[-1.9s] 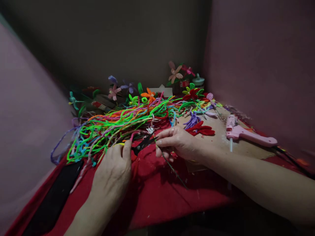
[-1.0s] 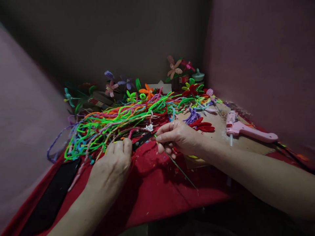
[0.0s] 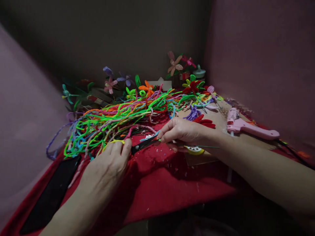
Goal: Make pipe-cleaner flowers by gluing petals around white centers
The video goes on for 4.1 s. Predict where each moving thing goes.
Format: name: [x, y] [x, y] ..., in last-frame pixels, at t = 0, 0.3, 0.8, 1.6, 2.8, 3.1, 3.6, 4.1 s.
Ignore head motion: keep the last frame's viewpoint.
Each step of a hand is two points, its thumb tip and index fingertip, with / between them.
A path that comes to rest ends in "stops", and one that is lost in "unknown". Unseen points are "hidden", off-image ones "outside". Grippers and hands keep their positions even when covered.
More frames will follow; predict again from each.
white flower center on green stem: [157, 138] [158, 139] [159, 138] [154, 129] [157, 125] [156, 127] [155, 129] [155, 131]
left hand: [116, 155]/[128, 143] [116, 158]/[129, 145] [117, 162]/[128, 153] [111, 160]/[121, 145] [124, 160]/[128, 149] [125, 159]/[129, 148] [126, 159]/[129, 149] [124, 160]/[127, 156]
right hand: [164, 143]/[163, 147] [166, 143]/[166, 146] [165, 141]/[168, 142] [158, 132]/[156, 132] [157, 130]/[159, 129] [155, 132]/[158, 131] [156, 134]/[157, 132] [155, 136]/[156, 133]

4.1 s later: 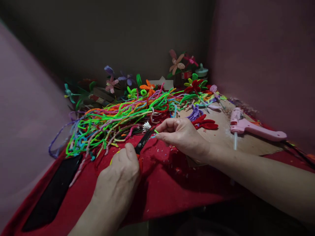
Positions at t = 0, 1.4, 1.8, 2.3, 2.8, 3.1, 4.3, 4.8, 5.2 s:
left hand: [124, 160]/[128, 156] [127, 158]/[129, 151] [128, 159]/[129, 152] [125, 160]/[127, 151] [127, 159]/[130, 149] [127, 157]/[128, 151] [130, 154]/[132, 141] [129, 154]/[130, 140] [128, 156]/[132, 143]
right hand: [156, 136]/[157, 133] [160, 132]/[158, 133] [161, 134]/[159, 136] [162, 134]/[161, 138] [161, 132]/[160, 137] [162, 135]/[161, 140] [159, 129]/[160, 130] stops

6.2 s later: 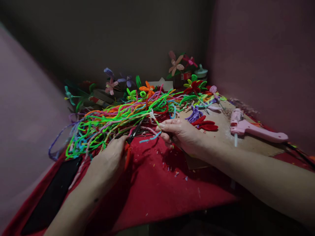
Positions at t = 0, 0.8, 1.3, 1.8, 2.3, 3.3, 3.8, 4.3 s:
scissors with yellow and orange handles: [129, 140] [134, 143] [133, 149] [134, 149] [133, 149] [135, 148] stops
white flower center on green stem: [157, 123] [157, 131] [158, 137] [158, 137] [158, 133] [157, 134] [157, 134] [158, 124]
left hand: [124, 150]/[128, 141] [122, 151]/[128, 137] [116, 159]/[127, 143] [120, 155]/[125, 151] [121, 157]/[127, 150] [123, 155]/[126, 152] [122, 154]/[125, 153] [129, 155]/[134, 143]
right hand: [158, 126]/[160, 133] [157, 134]/[162, 139] [161, 141]/[166, 143] [162, 140]/[166, 143] [161, 136]/[166, 140] [162, 138]/[162, 140] [160, 137]/[162, 141] [158, 128]/[161, 131]

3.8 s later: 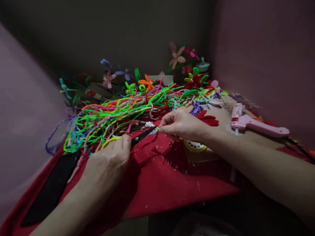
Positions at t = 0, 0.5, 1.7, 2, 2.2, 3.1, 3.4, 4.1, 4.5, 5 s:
white flower center on green stem: [157, 128] [157, 117] [156, 124] [156, 124] [156, 123] [156, 122] [156, 123] [157, 118] [157, 117] [157, 119]
left hand: [121, 148]/[124, 147] [128, 149]/[133, 137] [124, 146]/[128, 139] [123, 146]/[127, 143] [123, 147]/[128, 144] [125, 149]/[130, 142] [124, 149]/[129, 143] [125, 150]/[132, 140] [127, 152]/[133, 139] [125, 146]/[129, 138]
right hand: [160, 131]/[162, 134] [157, 121]/[161, 124] [156, 128]/[161, 130] [156, 128]/[158, 130] [155, 128]/[159, 130] [154, 127]/[160, 129] [155, 128]/[159, 130] [157, 124]/[161, 127] [160, 122]/[156, 124] [160, 124]/[158, 126]

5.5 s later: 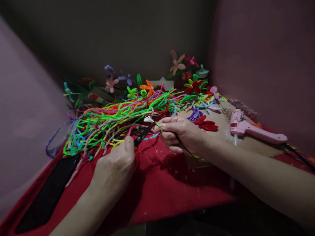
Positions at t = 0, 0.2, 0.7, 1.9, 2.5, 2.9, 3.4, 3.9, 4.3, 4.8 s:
scissors with yellow and orange handles: [136, 142] [135, 143] [136, 142] [130, 143] [125, 145] stops
white flower center on green stem: [157, 124] [158, 122] [157, 123] [158, 116] [146, 123] [145, 124] [137, 118] [138, 117] [134, 112] [147, 118]
left hand: [125, 150]/[130, 144] [127, 151]/[131, 143] [127, 149]/[129, 141] [127, 148]/[130, 145] [155, 124]/[161, 125] [154, 127]/[159, 128] [148, 120]/[151, 124] [150, 121]/[153, 123] [144, 119]/[148, 123] [152, 125]/[155, 128]
right hand: [159, 128]/[156, 132] [160, 126]/[157, 128] [159, 127]/[156, 130] [159, 120]/[161, 124] [152, 129]/[154, 138] [152, 133]/[152, 142] [152, 135]/[152, 142] [151, 134]/[150, 141] [153, 129]/[153, 135] [196, 103]/[194, 104]

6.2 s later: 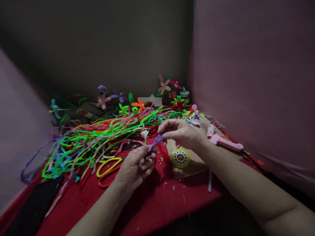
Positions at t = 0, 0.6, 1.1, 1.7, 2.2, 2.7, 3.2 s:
white flower center on green stem: [145, 140] [143, 145] [145, 146] [132, 142] [125, 144] stops
purple pipe-cleaner petal: [156, 142] [157, 144] [156, 143] [144, 134] [137, 134] [142, 136] [142, 135]
pink hot glue gun: [220, 140] [220, 140] [217, 137] [189, 120] [171, 142] [168, 145] [170, 146]
left hand: [151, 145]/[157, 151] [151, 151]/[153, 156] [153, 152]/[150, 154] [142, 143]/[144, 146] [138, 144]/[138, 146] [140, 145]/[141, 148] [142, 146]/[142, 148]
right hand: [163, 137]/[161, 132] [179, 137]/[175, 132] [221, 143]/[217, 131] [191, 128]/[184, 123] [171, 153]/[167, 155] [172, 156]/[164, 150] [174, 156]/[165, 148]

